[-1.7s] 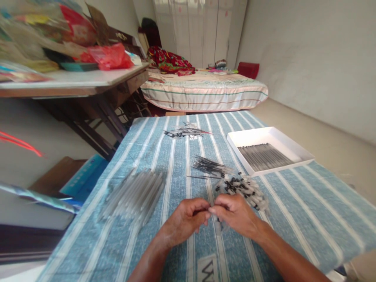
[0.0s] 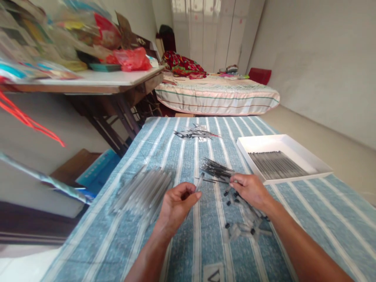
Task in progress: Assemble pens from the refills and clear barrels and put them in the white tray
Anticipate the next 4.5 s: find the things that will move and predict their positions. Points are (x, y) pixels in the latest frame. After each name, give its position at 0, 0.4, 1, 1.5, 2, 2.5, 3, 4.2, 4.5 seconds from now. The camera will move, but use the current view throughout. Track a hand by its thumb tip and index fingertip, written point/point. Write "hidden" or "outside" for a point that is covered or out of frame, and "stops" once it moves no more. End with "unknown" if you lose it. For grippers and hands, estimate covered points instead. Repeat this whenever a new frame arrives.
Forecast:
clear pen barrel with refill: (196, 190) (195, 188) (195, 190) (189, 189) (194, 195) (196, 196) (194, 193) (272, 166) (270, 168)
clear and black pen cap: hidden hidden hidden hidden (221, 211) (217, 211) (210, 206) hidden hidden
left hand: (200, 194)/(196, 196) (200, 192)/(195, 192) (202, 192)/(196, 195) (198, 190)/(196, 189) (194, 187)/(191, 189) (198, 190)/(193, 190) (201, 190)/(197, 192) (188, 182)/(184, 182) (175, 179)/(172, 178)
right hand: (231, 184)/(230, 188) (229, 196)/(230, 200) (228, 195)/(228, 198) (231, 188)/(230, 190) (217, 212)/(218, 216) (213, 209)/(213, 213) (211, 209)/(214, 219) (268, 166)/(271, 172) (269, 167)/(271, 172)

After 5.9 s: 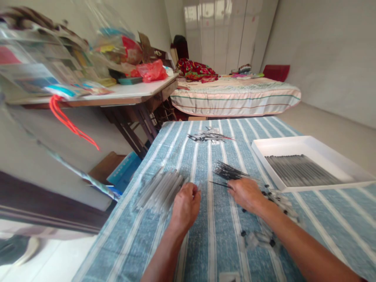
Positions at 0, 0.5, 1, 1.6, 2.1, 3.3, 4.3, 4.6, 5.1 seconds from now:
clear pen barrel: (196, 190) (200, 194) (207, 198) (214, 204) (216, 199) (219, 208) (223, 212) stops
thin black ink refill: (221, 184) (221, 186) (223, 193) (227, 198) (222, 195) hidden hidden hidden hidden
left hand: (198, 192)/(199, 195) (204, 196)/(209, 193) (214, 202)/(217, 197) (218, 210)/(223, 206) (220, 202)/(223, 196) (226, 212)/(228, 204) (227, 218)/(231, 222) (228, 220)/(232, 224) (230, 222)/(232, 224)
right hand: (231, 189)/(233, 193) (231, 187)/(231, 190) (238, 191)/(236, 194) (243, 194)/(241, 197) (238, 199)/(239, 203) (232, 203)/(231, 203) (234, 212)/(236, 218) (232, 211)/(237, 219) (231, 213)/(238, 221)

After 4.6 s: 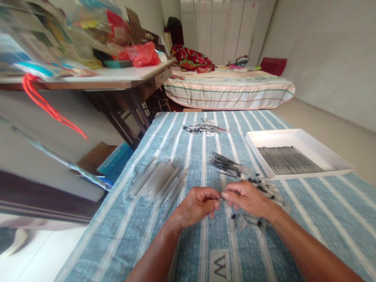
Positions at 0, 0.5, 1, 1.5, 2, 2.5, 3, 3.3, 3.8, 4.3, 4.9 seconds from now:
clear pen barrel: (216, 199) (216, 200) (216, 197) (220, 199) (222, 199) (224, 201) (207, 186) (206, 185) (207, 190) stops
clear and black pen cap: hidden hidden hidden hidden hidden hidden (240, 216) (237, 214) (240, 215) (232, 210) (227, 208)
left hand: (219, 205)/(222, 209) (221, 207)/(222, 209) (221, 203)/(220, 201) (223, 205)/(224, 212) (226, 209)/(225, 212) (229, 209)/(223, 212) (214, 185)/(208, 187) (213, 184)/(208, 184) (208, 181)/(204, 182) (211, 183)/(207, 185) (211, 183)/(209, 187)
right hand: (223, 197)/(228, 204) (222, 199)/(228, 206) (220, 196)/(229, 205) (225, 193)/(238, 206) (228, 193)/(241, 206) (241, 189)/(249, 204) (245, 224)/(246, 228) (243, 220)/(245, 226) (232, 216)/(239, 219) (224, 213)/(227, 214) (220, 210)/(225, 216)

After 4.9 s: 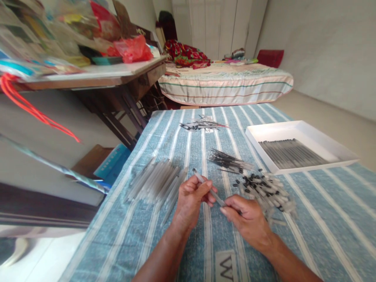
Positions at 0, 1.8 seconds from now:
clear pen barrel: (210, 190) (285, 153)
right hand: (223, 210)/(228, 216) (282, 154)/(283, 160)

